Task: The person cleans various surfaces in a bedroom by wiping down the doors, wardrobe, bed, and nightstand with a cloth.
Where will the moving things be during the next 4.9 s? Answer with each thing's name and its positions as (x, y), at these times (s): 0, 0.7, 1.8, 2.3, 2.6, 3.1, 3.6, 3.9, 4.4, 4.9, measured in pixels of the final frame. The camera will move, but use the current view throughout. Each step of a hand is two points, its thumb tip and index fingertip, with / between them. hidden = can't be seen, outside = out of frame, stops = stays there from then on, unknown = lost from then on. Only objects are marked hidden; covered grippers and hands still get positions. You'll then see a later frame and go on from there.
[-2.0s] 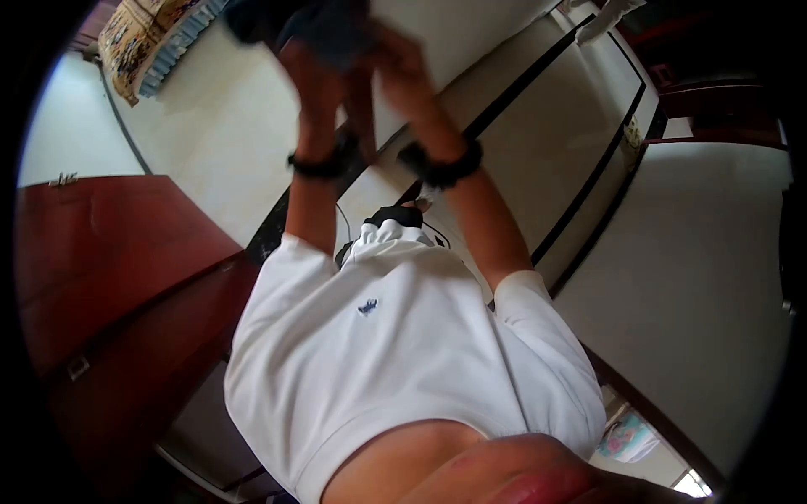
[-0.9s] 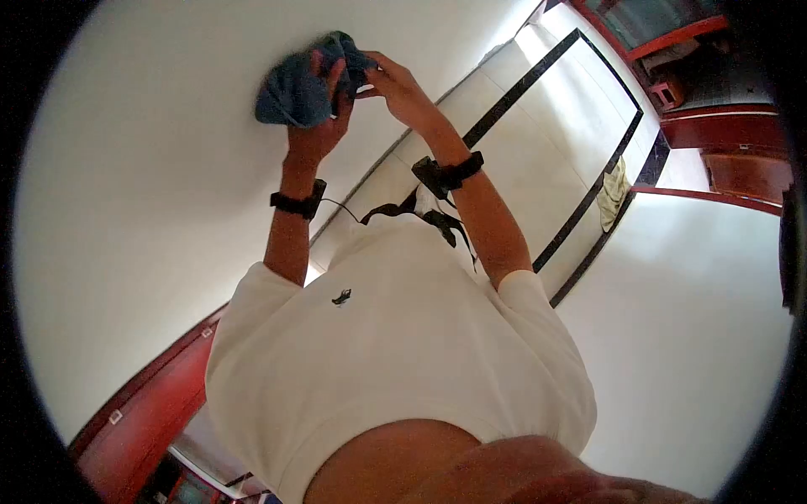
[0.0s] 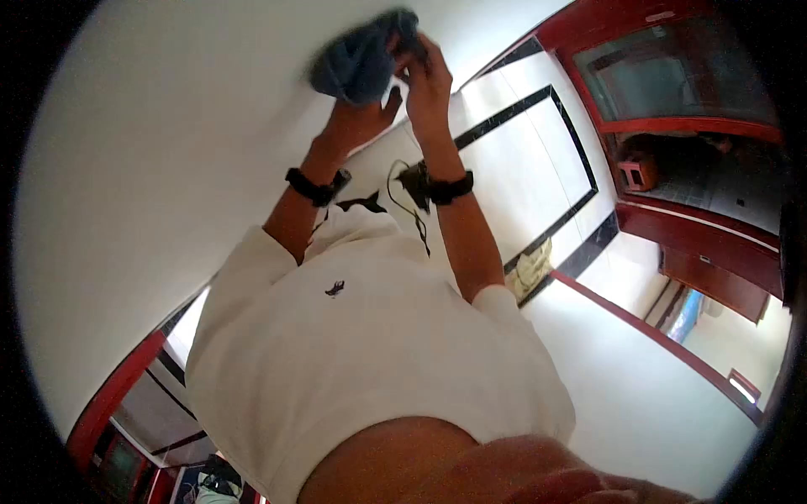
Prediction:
blue cleaning cloth: (361, 59) outside outside outside outside outside hidden hidden hidden hidden
left hand: (392, 78)/(403, 45) (548, 4)/outside outside unknown
right hand: (406, 49)/(408, 23) (552, 1)/outside outside unknown

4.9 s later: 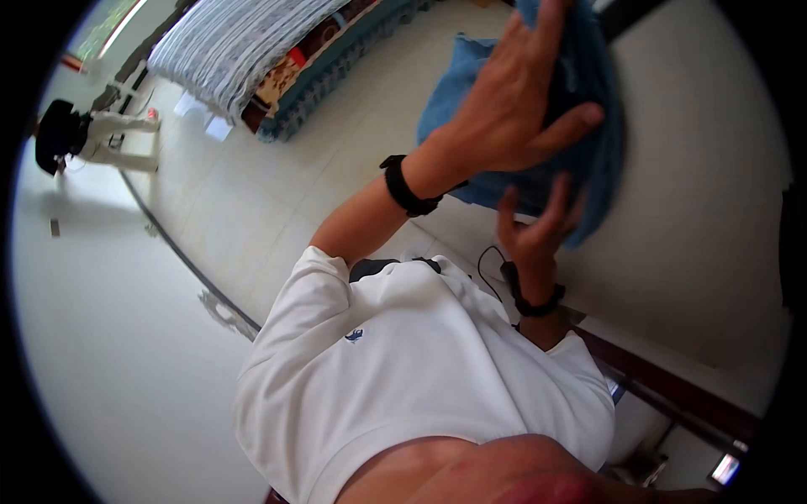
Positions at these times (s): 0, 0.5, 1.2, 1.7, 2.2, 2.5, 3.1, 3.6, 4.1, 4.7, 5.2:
blue cleaning cloth: (549, 126) (543, 110) (481, 150) (578, 94) outside hidden outside outside outside outside outside
left hand: (575, 96)/(574, 12) (524, 120)/(539, 63) (432, 138)/(480, 128) (543, 94)/(577, 84) unknown
right hand: (512, 189)/(551, 167) (530, 122)/(568, 105) (480, 126)/(512, 142) (599, 85)/(649, 79) unknown

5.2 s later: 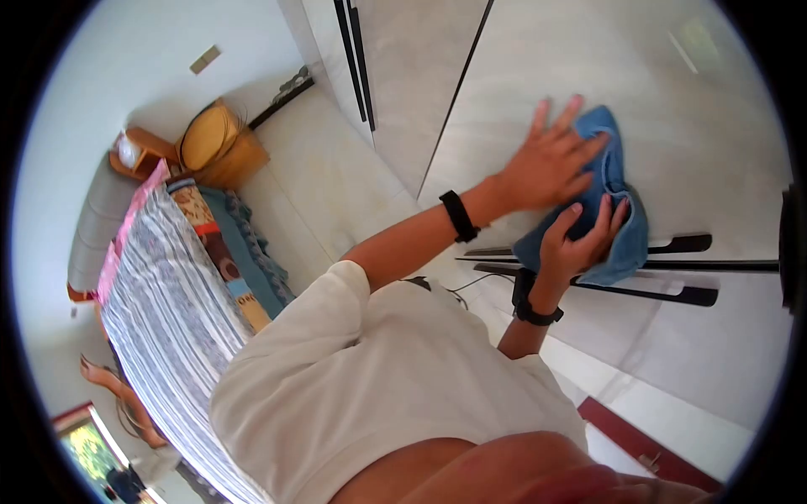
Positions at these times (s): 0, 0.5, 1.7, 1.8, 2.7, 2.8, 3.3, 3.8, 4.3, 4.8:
blue cleaning cloth: (599, 202) (525, 50) outside outside (354, 15) (350, 12) outside (350, 16) outside outside
left hand: (589, 170)/(600, 140) (490, 10)/outside outside outside (345, 9)/(338, 6) (338, 9)/(335, 3) outside (352, 6)/outside outside outside
right hand: (584, 206)/(623, 203) (535, 83)/(586, 65) outside outside (361, 26)/(359, 10) (356, 25)/(355, 8) outside (360, 19)/(377, 9) outside outside

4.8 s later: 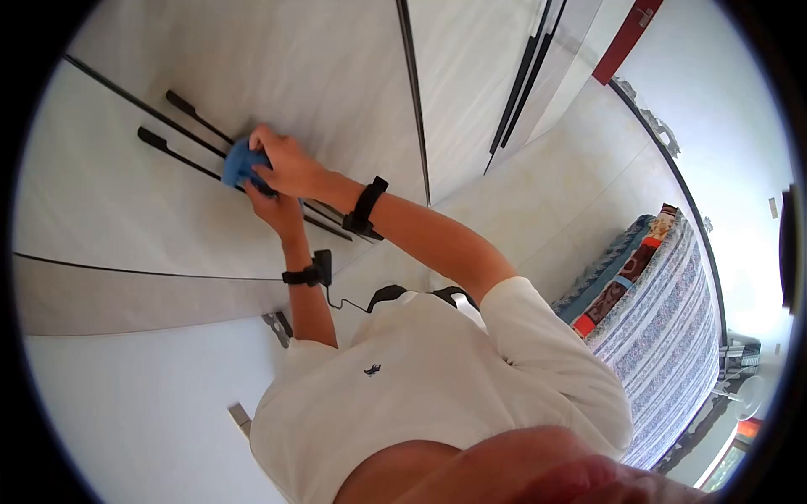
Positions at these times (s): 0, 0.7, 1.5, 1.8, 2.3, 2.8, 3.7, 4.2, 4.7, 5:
blue cleaning cloth: (245, 165) (283, 166) (349, 214) (444, 300) (549, 399) (551, 413) (474, 438) (432, 475) (488, 451) (499, 449)
left hand: (271, 154)/(248, 151) (319, 211)/(312, 196) (353, 239)/(361, 227) (463, 294)/(474, 282) (575, 383)/(587, 384) (542, 395)/(555, 410) (464, 443)/(463, 444) (438, 462)/(448, 480) (493, 453)/(501, 455) (501, 448)/(514, 445)
right hand: (254, 157)/(254, 132) (275, 176)/(281, 175) (342, 213)/(350, 210) (473, 290)/(460, 284) (536, 426)/(535, 423) (550, 416)/(544, 419) (448, 450)/(448, 449) (416, 467)/(412, 470) (440, 483)/(432, 482) (411, 473)/(403, 477)

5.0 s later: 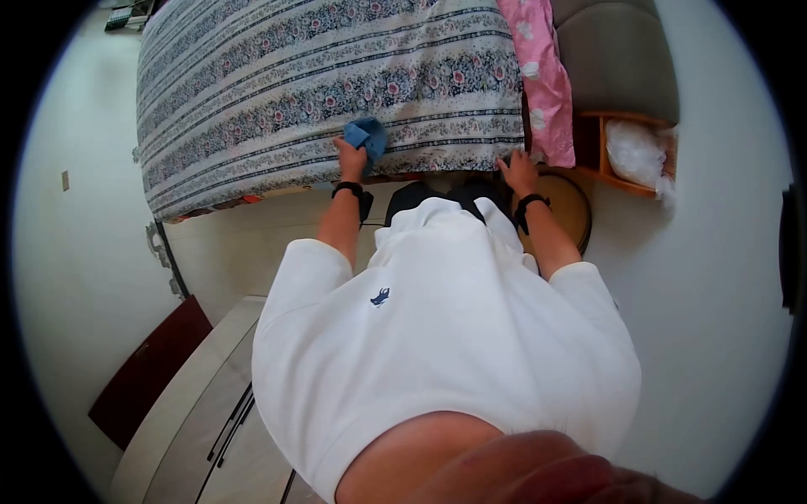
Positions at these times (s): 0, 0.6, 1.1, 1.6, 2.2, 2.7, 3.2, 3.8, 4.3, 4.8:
blue cleaning cloth: (366, 137) (422, 144) (432, 148) (460, 113) (454, 113) (440, 123) (337, 138) (309, 143) (313, 147) (306, 148)
left hand: (360, 142)/(344, 133) (472, 152)/(449, 140) (470, 144)/(452, 135) (492, 135)/(475, 106) (459, 137)/(454, 104) (444, 144)/(433, 120) (333, 155)/(322, 139) (321, 166)/(299, 149) (315, 165)/(307, 152) (302, 152)/(299, 150)
right hand: (499, 157)/(515, 153) (512, 156)/(515, 159) (523, 160)/(525, 163) (498, 137)/(502, 140) (481, 96)/(483, 109) (441, 128)/(437, 111) (334, 156)/(334, 132) (351, 131)/(353, 123) (453, 151)/(462, 142) (452, 154)/(459, 139)

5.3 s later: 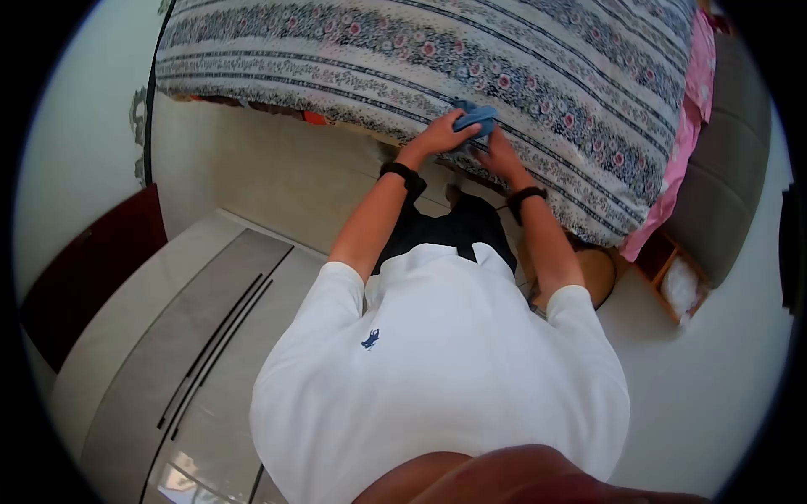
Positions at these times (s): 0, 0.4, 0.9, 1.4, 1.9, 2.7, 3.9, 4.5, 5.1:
blue cleaning cloth: (475, 121) (420, 116) (279, 97) (262, 58) (271, 21) (233, 35) (232, 21) (162, 46) (174, 38)
left hand: (477, 120)/(463, 111) (405, 126)/(400, 110) (270, 112)/(264, 99) (253, 83)/(254, 60) (201, 76)/(198, 80) (177, 89)/(181, 99) (166, 84)/(163, 88) (158, 90)/(159, 89) (156, 63)/(162, 61)
right hand: (481, 141)/(486, 115) (414, 130)/(425, 108) (281, 102)/(282, 94) (266, 39)/(260, 48) (269, 10)/(273, 14) (225, 37)/(243, 23) (226, 14)/(243, 5) (157, 53)/(166, 42) (172, 40)/(180, 32)

